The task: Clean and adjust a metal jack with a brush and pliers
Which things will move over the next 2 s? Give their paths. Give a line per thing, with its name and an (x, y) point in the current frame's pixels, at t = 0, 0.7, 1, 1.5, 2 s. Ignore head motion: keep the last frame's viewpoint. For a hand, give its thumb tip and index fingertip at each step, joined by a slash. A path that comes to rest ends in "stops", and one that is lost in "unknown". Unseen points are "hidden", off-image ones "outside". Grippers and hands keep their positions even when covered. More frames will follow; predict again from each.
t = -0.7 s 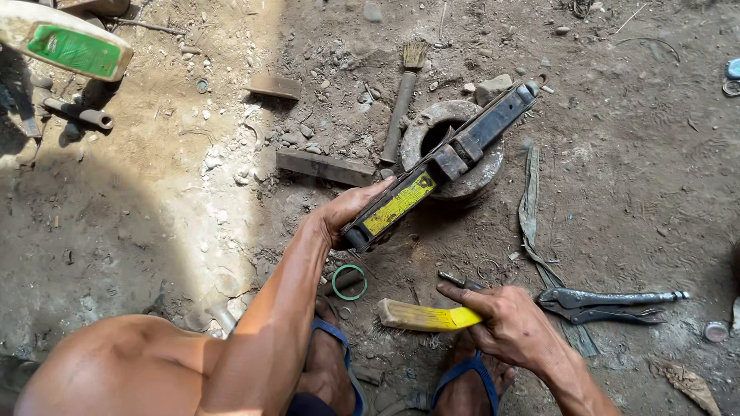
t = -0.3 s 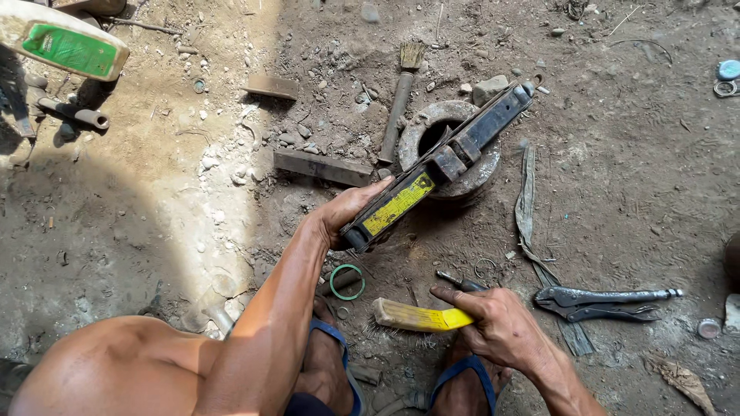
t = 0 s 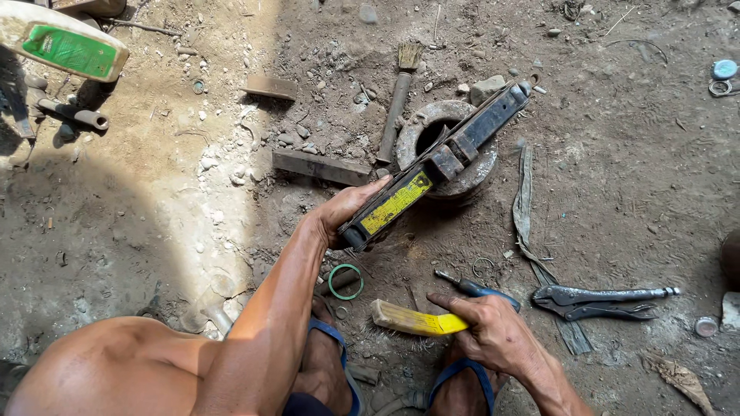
metal scissor jack with yellow label: (441, 163) (432, 143) (425, 142) (449, 143) (421, 103)
yellow wire brush: (430, 322) (443, 283) (492, 238) (496, 269) (450, 265)
left hand: (386, 190)/(397, 188) (378, 165)/(380, 213) (376, 183)/(380, 224) (407, 212)/(410, 245) (410, 180)/(394, 151)
right hand: (458, 330)/(430, 305) (458, 320)/(462, 297) (491, 288)/(498, 252) (520, 335)/(501, 290) (477, 323)/(455, 283)

